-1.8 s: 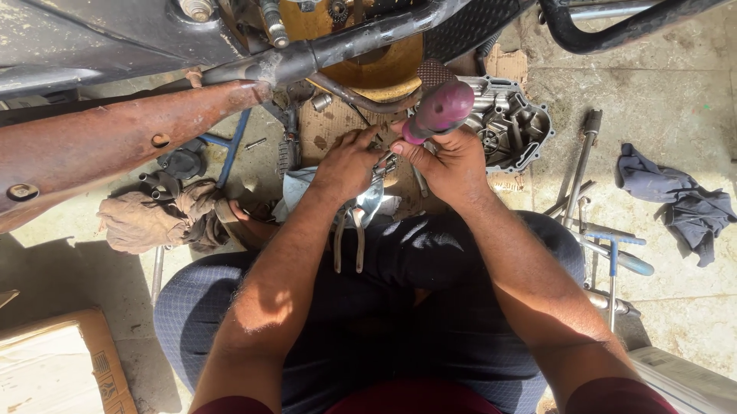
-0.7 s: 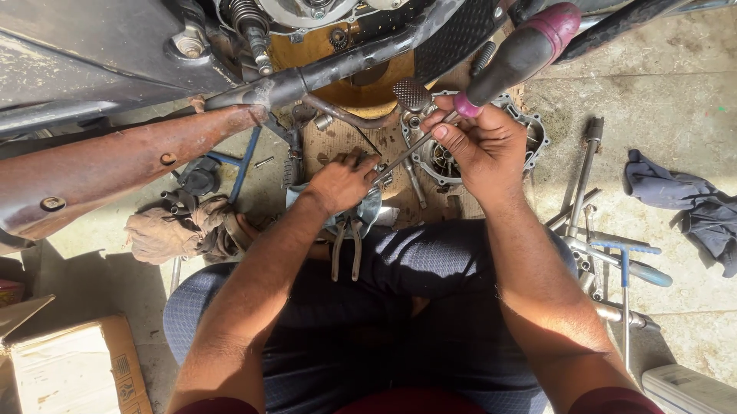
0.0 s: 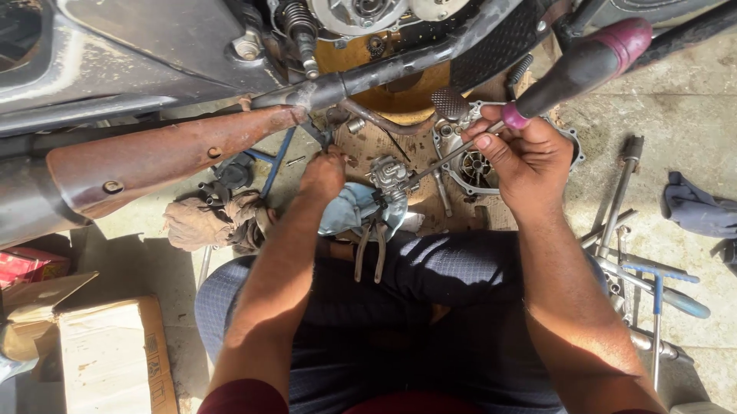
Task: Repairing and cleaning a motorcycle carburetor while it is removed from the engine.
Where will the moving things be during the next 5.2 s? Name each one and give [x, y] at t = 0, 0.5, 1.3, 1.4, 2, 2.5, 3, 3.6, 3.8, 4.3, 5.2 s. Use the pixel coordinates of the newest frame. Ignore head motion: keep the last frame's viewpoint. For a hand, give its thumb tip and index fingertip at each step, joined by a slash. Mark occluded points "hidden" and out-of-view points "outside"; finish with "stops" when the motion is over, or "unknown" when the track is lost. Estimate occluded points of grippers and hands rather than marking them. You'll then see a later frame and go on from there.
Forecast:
screwdriver with purple and black handle: [527, 106] [472, 120] [408, 95] [407, 97] [367, 121] [358, 125] [344, 120] [354, 125] [359, 119] [378, 126] [492, 140]
metal carburetor body: [391, 182] [380, 178] [362, 180] [361, 181] [370, 178] [378, 181] [378, 183] [368, 190] [370, 191] [390, 191] [394, 176]
metal carburetor float bowl: [390, 173] [377, 169] [359, 174] [358, 174] [365, 174] [373, 177] [374, 181] [364, 185] [367, 185] [385, 186] [390, 171]
left hand: [344, 156]/[336, 156] [362, 177]/[380, 135] [384, 165]/[389, 160] [384, 164]/[389, 161] [404, 194]/[372, 142] [405, 203]/[387, 162] [407, 202]/[387, 160] [377, 187]/[393, 159] [369, 192]/[392, 164] [413, 207]/[404, 169] [418, 198]/[389, 151]
right hand: [481, 139]/[488, 113] [438, 146]/[439, 128] [389, 123]/[389, 107] [387, 124]/[389, 109] [380, 87]/[386, 56] [376, 62]/[367, 94] [345, 93]/[349, 76] [355, 85]/[371, 66] [381, 59]/[372, 58] [398, 72]/[385, 67] [587, 83]/[552, 100]

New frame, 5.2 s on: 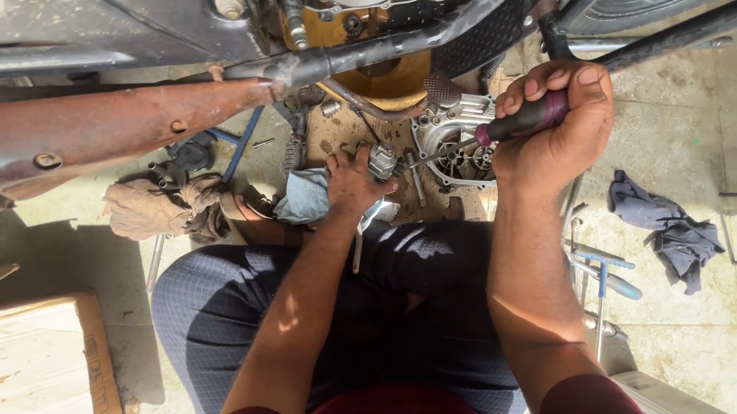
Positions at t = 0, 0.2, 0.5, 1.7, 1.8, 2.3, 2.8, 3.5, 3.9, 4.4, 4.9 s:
screwdriver with purple and black handle: [495, 130] [506, 132] [517, 134] [486, 130] [482, 125] [474, 157] [470, 148] [458, 126] [463, 119] [465, 128] [467, 127]
metal carburetor body: [386, 166] [386, 163] [385, 161] [402, 168] [401, 168] [395, 178] [395, 175] [399, 171] stops
left hand: [397, 189]/[368, 139] [395, 188]/[363, 141] [397, 185]/[360, 146] [396, 185]/[406, 184] [397, 186]/[405, 184] [389, 182]/[404, 180] [390, 187]/[402, 178] [388, 197]/[402, 191] [400, 195]/[408, 187] stops
right hand: [596, 76]/[558, 91] [608, 78]/[567, 95] [634, 78]/[588, 97] [577, 69]/[535, 88] [564, 71]/[532, 78] [530, 120]/[521, 108] [543, 110]/[513, 71] [511, 98]/[489, 62] [431, 131]/[453, 102] [441, 151]/[443, 139] [436, 155]/[439, 129]

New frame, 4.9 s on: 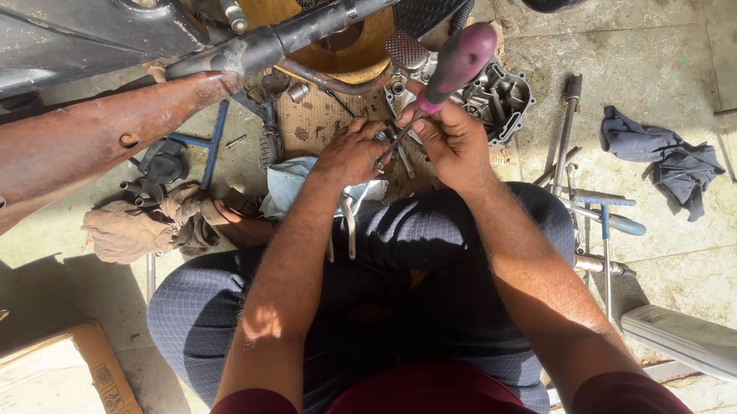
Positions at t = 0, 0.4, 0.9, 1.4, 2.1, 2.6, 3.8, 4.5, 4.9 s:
screwdriver with purple and black handle: [434, 92] [435, 94] [445, 95] [443, 99] [518, 43] [523, 37] [418, 78] [403, 82] [392, 91]
metal carburetor body: [381, 149] [383, 146] [383, 148] [384, 148] [388, 149] [376, 151] [367, 156] [369, 154] [368, 160]
left hand: [375, 177]/[388, 160] [377, 177]/[388, 158] [371, 174]/[387, 163] [369, 171]/[390, 159] [365, 165]/[384, 164] [377, 145]/[381, 138] [361, 167]/[366, 131] [363, 168]/[365, 130] [373, 145]/[375, 133]
right hand: [407, 127]/[405, 99] [413, 125]/[410, 101] [415, 126]/[414, 109] [415, 126]/[415, 107] [478, 75]/[480, 51] [482, 71]/[483, 47] [393, 103]/[389, 93] [378, 111]/[376, 96] [359, 118]/[379, 43]

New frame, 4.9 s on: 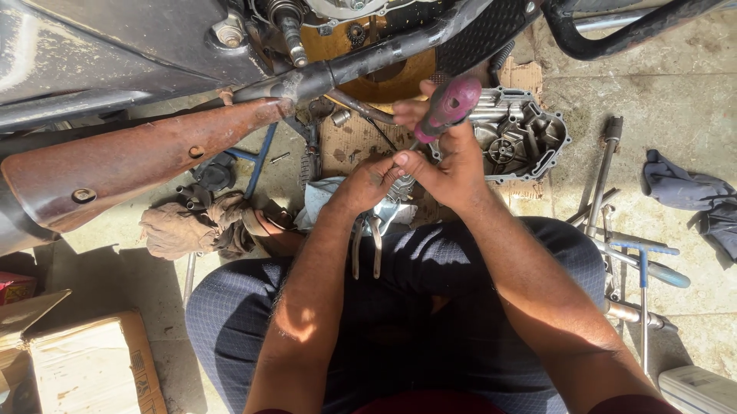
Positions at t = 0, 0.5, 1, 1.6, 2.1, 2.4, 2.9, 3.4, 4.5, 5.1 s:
screwdriver with purple and black handle: [432, 124] [407, 127] [406, 148] [401, 132] [414, 118] [387, 122] [405, 133] [402, 118] [417, 116] [432, 125]
metal carburetor body: [402, 184] [402, 180] [401, 183] [397, 182] [388, 188] [393, 183] [395, 184] [384, 180] [373, 185] [375, 186]
metal carburetor float bowl: [403, 181] [399, 177] [399, 180] [394, 179] [389, 183] [393, 178] [394, 180] [385, 175] [375, 181] [383, 179]
left hand: [408, 170]/[411, 159] [408, 200]/[396, 155] [409, 199]/[401, 157] [408, 199]/[398, 152] [394, 173]/[394, 149] [400, 195]/[390, 154] [390, 200]/[399, 161] [395, 176]/[406, 155] [399, 172]/[403, 154] [410, 176]/[397, 157]
right hand: [399, 146]/[424, 82] [422, 69]/[404, 93] [389, 111]/[396, 144] [413, 104]/[377, 74] [438, 81]/[416, 60] [382, 116]/[413, 76] [410, 131]/[428, 85] [405, 127]/[410, 68] [394, 151]/[390, 128] [397, 153]/[398, 133]

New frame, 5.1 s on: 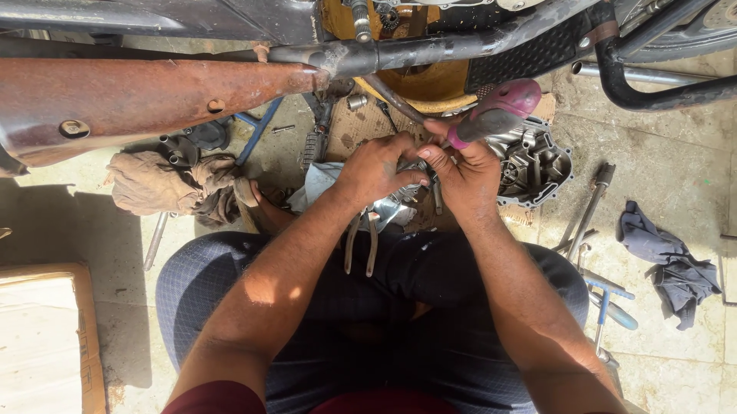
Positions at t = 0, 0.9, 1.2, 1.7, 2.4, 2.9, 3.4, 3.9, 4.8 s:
screwdriver with purple and black handle: [468, 131] [472, 118] [474, 118] [521, 111] [499, 117] [512, 106] [561, 140] [580, 245] [567, 250]
metal carburetor body: [411, 184] [410, 183] [415, 182] [424, 179] [423, 178] [421, 179] [426, 175] [434, 170] [405, 174]
metal carburetor float bowl: [412, 177] [414, 175] [419, 174] [429, 170] [427, 171] [424, 173] [428, 169] [429, 162] [362, 139]
left hand: [425, 177]/[415, 154] [390, 181]/[388, 176] [392, 181]/[389, 176] [389, 179]/[392, 174] [388, 179]/[387, 177] [352, 145]/[349, 141] [410, 193]/[418, 139] [420, 180]/[419, 151] [330, 131]/[358, 111]
right hand: [423, 152]/[430, 131] [430, 146]/[441, 119] [437, 143]/[448, 115] [476, 132]/[494, 103] [465, 138]/[476, 115] [473, 129]/[484, 106] [542, 166]/[544, 147] [560, 269]/[558, 265] [529, 209]/[533, 194]

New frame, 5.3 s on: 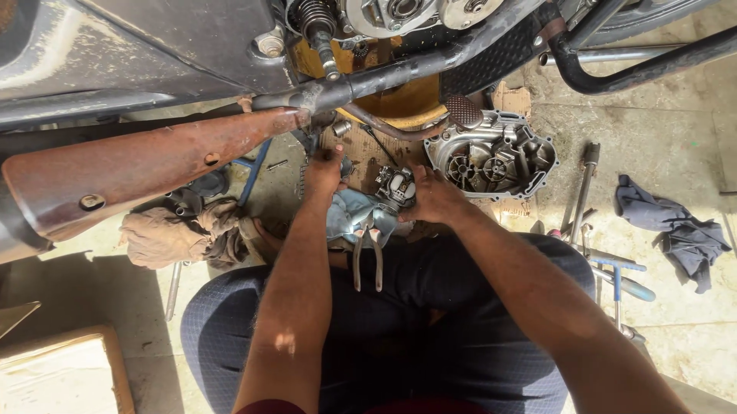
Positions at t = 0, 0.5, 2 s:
left hand: [341, 145]/[340, 153] [340, 156]/[315, 153] [331, 157]/[326, 159]
right hand: [399, 224]/[413, 157] [405, 216]/[412, 164] [412, 181]/[417, 178]

